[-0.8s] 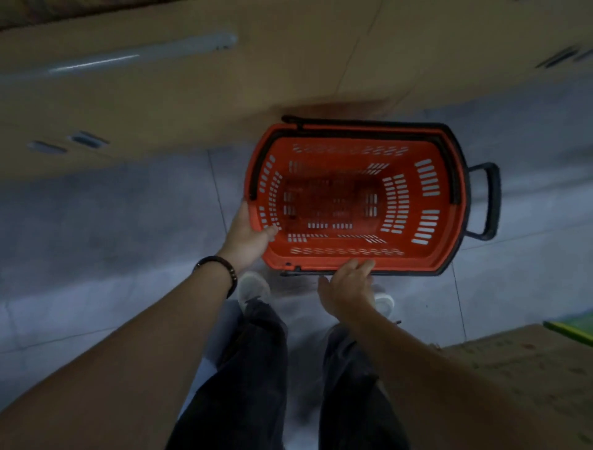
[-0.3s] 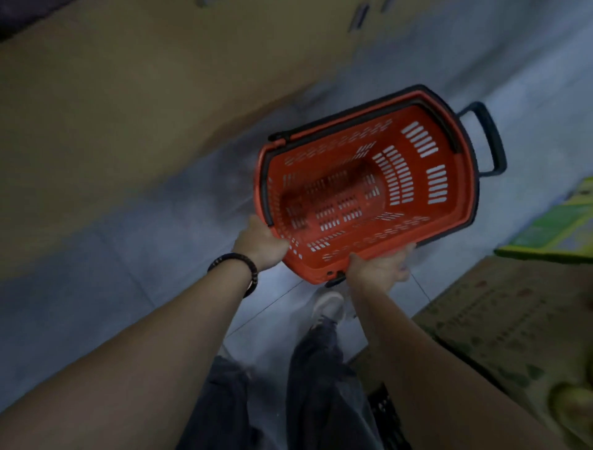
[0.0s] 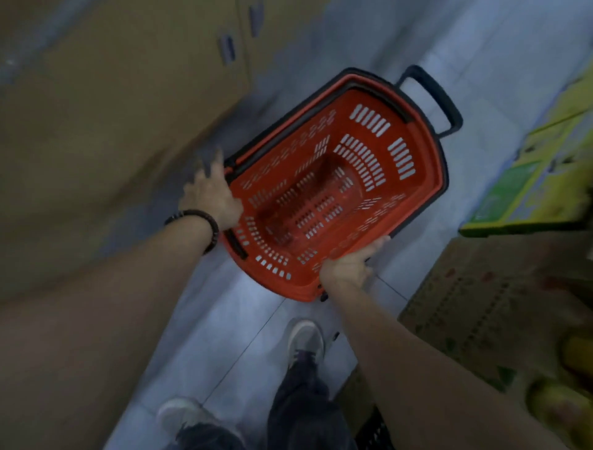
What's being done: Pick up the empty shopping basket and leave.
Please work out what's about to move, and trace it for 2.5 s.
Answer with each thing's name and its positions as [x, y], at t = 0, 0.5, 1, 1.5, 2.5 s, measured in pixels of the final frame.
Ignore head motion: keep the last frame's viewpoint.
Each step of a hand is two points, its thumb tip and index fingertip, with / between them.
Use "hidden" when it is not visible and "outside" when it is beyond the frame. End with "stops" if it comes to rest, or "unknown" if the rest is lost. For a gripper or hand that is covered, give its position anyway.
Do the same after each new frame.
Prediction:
red shopping basket with black handles: [332, 186] [417, 125] [477, 65] outside outside
left hand: [238, 202]/[216, 149] [329, 122]/[311, 96] [397, 59]/[384, 27] [464, 0]/outside outside
right hand: [333, 259]/[393, 239] [415, 183]/[487, 161] [473, 122]/[521, 113] [544, 70]/outside outside

